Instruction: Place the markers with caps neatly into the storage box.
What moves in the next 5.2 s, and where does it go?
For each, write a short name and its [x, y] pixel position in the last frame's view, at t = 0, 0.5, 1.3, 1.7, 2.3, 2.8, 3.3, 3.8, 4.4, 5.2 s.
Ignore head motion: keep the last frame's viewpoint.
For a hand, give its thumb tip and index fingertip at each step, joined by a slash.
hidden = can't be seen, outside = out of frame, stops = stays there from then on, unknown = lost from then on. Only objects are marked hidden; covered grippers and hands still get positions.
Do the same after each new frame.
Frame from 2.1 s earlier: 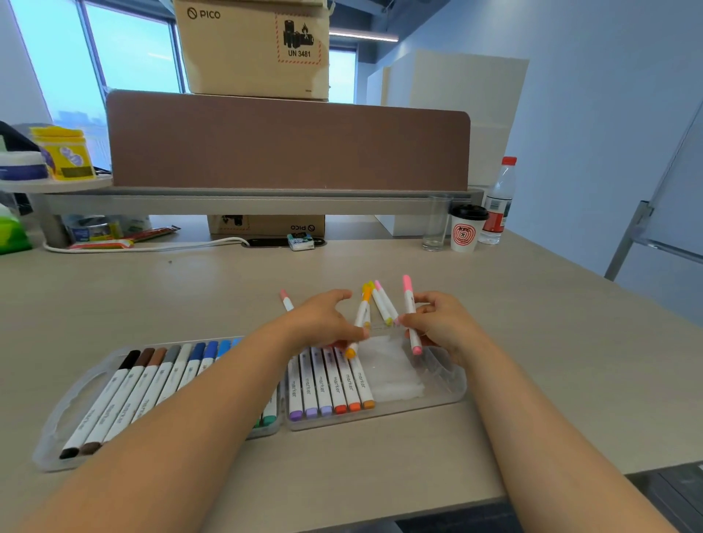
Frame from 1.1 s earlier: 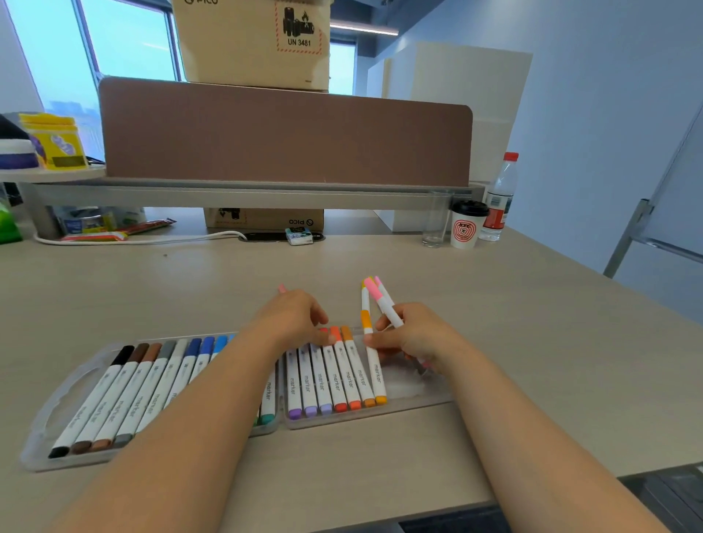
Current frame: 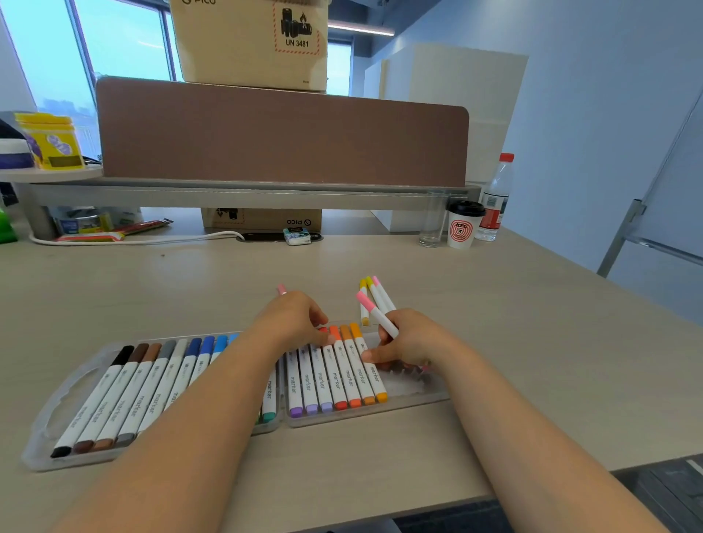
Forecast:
yellow-capped marker: [364, 306] [364, 306] [373, 298] [384, 344] [379, 354] [381, 360] stops
lime-capped marker: [378, 297] [378, 297] [378, 297] [378, 297] [378, 297] [378, 297] [378, 297] [357, 284] [392, 313] [398, 329]
bright pink-capped marker: [389, 326] [381, 281] [395, 290] [402, 326] [398, 331] [402, 331] [403, 288] [385, 285] [416, 316] [415, 322]
left hand: [333, 335]/[326, 316] [328, 321]/[327, 317] [328, 321]/[327, 316] [329, 321]/[327, 317] [330, 321]/[328, 318] [339, 325]/[328, 321] stops
right hand: [359, 358]/[381, 341] [369, 302]/[372, 300] [379, 310]/[373, 302] [384, 337]/[382, 342] [376, 351]/[380, 351] [378, 354]/[388, 342] [394, 307]/[388, 304] [378, 302]/[381, 292] [394, 324]/[392, 322] [395, 315]/[392, 320]

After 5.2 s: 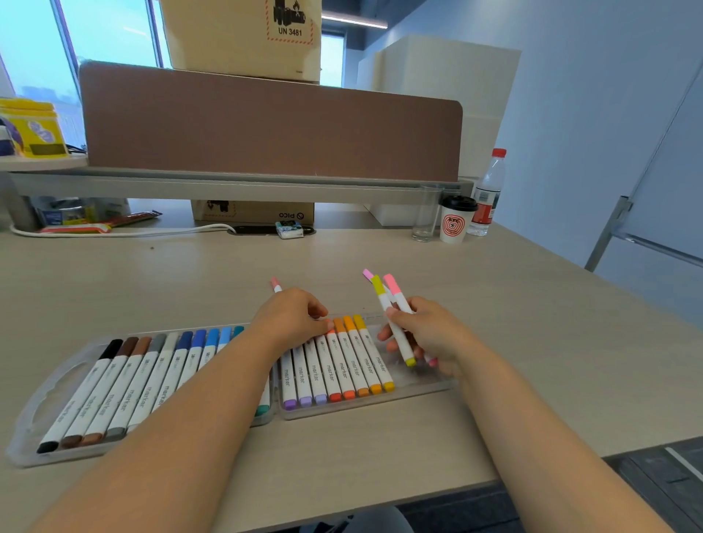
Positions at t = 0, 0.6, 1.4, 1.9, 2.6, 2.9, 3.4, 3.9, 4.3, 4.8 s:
lime-capped marker: [393, 321] [397, 335] [386, 350] [387, 353] [386, 353] [386, 353] [390, 357] stops
salmon-capped marker: [276, 286] [276, 286] [276, 286] [276, 286] [276, 286] [276, 286] [277, 281] [334, 276] [377, 300] [398, 317]
bright pink-capped marker: [409, 315] [407, 314] [396, 324] [397, 323] [397, 329] [397, 327] [401, 310] [426, 291] [432, 302] [433, 290]
left hand: [335, 320]/[327, 309] [335, 319]/[327, 309] [335, 321]/[327, 309] [333, 321]/[326, 308] [343, 333]/[331, 309] [345, 333]/[336, 310] [287, 310]/[279, 296] [324, 289]/[322, 274] [384, 321]/[378, 311] [416, 340]/[389, 332]
right hand: [389, 308]/[386, 313] [368, 319]/[385, 309] [373, 329]/[381, 329] [369, 336]/[383, 329] [374, 349]/[378, 333] [374, 346]/[381, 331] [385, 312]/[386, 316] [412, 291]/[417, 296] [405, 319]/[423, 312] [396, 291]/[401, 290]

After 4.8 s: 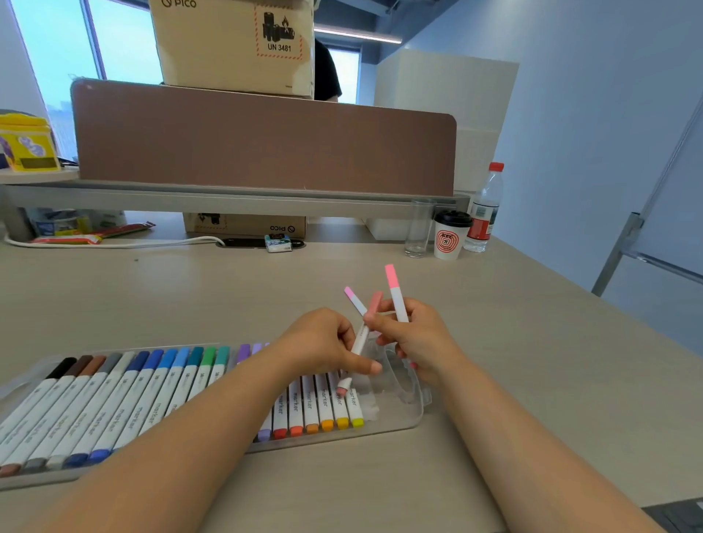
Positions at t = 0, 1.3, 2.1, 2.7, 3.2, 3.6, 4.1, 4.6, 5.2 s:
salmon-capped marker: [360, 343] [358, 381] stops
bright pink-capped marker: [402, 314] [372, 345] [385, 341] [376, 363] [372, 379] [372, 381] [366, 379] stops
light pink-capped marker: [359, 304] [359, 304] [359, 304] [359, 304] [359, 304] [359, 304] [362, 309] [357, 304] [382, 331]
left hand: [381, 368]/[354, 358] [342, 375]/[338, 335] [352, 380]/[356, 339] [352, 382]/[356, 339] [352, 382]/[355, 339] [353, 382]/[355, 339] [352, 381]/[354, 337] [345, 364]/[338, 329] [345, 363]/[343, 334]
right hand: [361, 315]/[370, 312] [354, 375]/[360, 351] [372, 323]/[372, 329] [367, 341]/[370, 344] [368, 361]/[364, 354] [365, 367]/[384, 361] [373, 327]/[377, 326] [359, 317]/[356, 308] [380, 331]/[369, 324]

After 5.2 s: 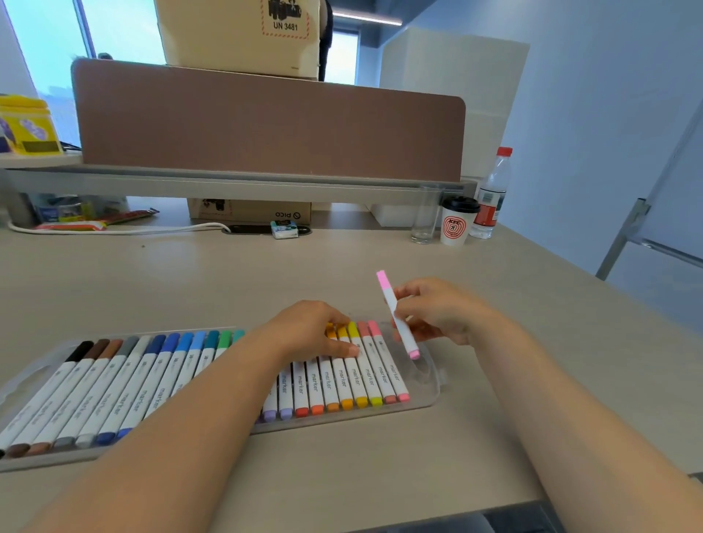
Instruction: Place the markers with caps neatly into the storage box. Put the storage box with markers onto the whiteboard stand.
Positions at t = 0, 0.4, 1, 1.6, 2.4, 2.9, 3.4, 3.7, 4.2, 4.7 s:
light pink-capped marker: [398, 314] [396, 340] [399, 354] [400, 360] [412, 362] [419, 363] [419, 363] [419, 363] [419, 363] hidden
clear plastic marker storage box: [239, 382] [239, 382] [239, 382] [239, 382] [239, 382] [245, 381] [229, 380] [243, 387] [372, 346] [400, 370]
left hand: [361, 346]/[356, 318] [359, 347]/[353, 315] [360, 346]/[353, 314] [359, 346]/[354, 315] [255, 358]/[247, 303] [101, 374]/[42, 350] outside/[24, 274] [57, 228]/[148, 220] [377, 279]/[384, 245] [409, 339]/[403, 334]
right hand: [396, 314]/[383, 308] [380, 346]/[382, 317] [385, 347]/[388, 330] [399, 361]/[380, 330] [275, 340]/[265, 323] [222, 364]/[237, 333] [236, 339]/[236, 324] [226, 293]/[232, 280] [484, 215]/[416, 248] [478, 357]/[478, 352]

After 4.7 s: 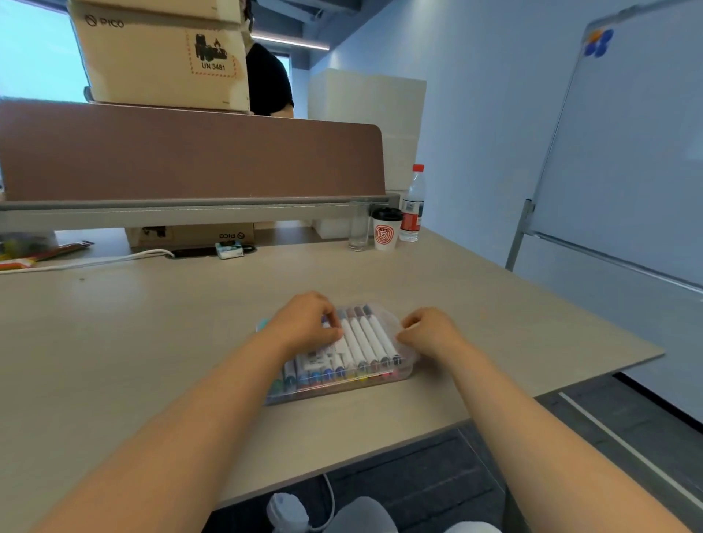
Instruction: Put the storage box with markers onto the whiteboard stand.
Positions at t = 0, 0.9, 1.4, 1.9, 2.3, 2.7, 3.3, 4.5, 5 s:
clear plastic marker storage box: [338, 355] [336, 338] [337, 320] [340, 318] [338, 295] [341, 303] [348, 306] outside outside
left hand: [343, 329]/[339, 326] [349, 297]/[333, 309] [352, 263]/[328, 282] [354, 260]/[329, 283] [323, 241]/[322, 264] [321, 251]/[327, 259] [338, 253]/[340, 271] [638, 298]/[638, 286] outside
right hand: [401, 336]/[402, 333] [378, 283]/[375, 288] [382, 272]/[379, 262] [385, 270]/[382, 260] [391, 259]/[379, 265] [393, 265]/[393, 257] [399, 269]/[397, 270] outside outside

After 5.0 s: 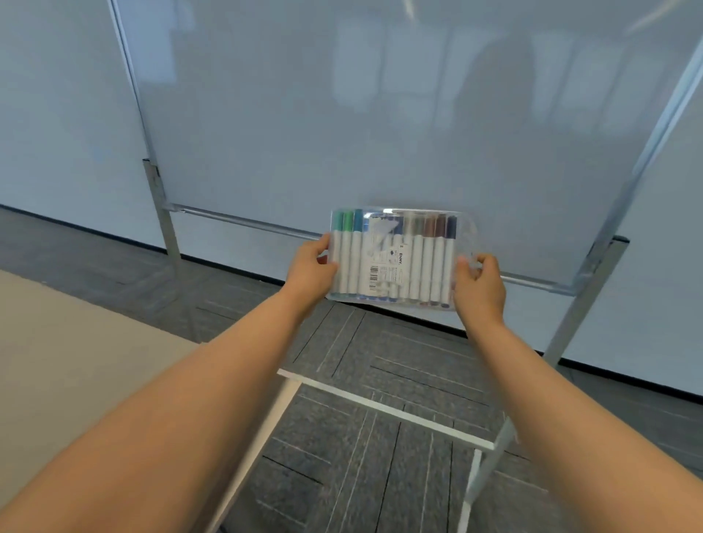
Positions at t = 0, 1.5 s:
clear plastic marker storage box: [398, 258] [407, 230]
left hand: [331, 263]/[342, 234] [355, 246]/[349, 208]
right hand: [462, 254]/[470, 253] [435, 253]/[483, 227]

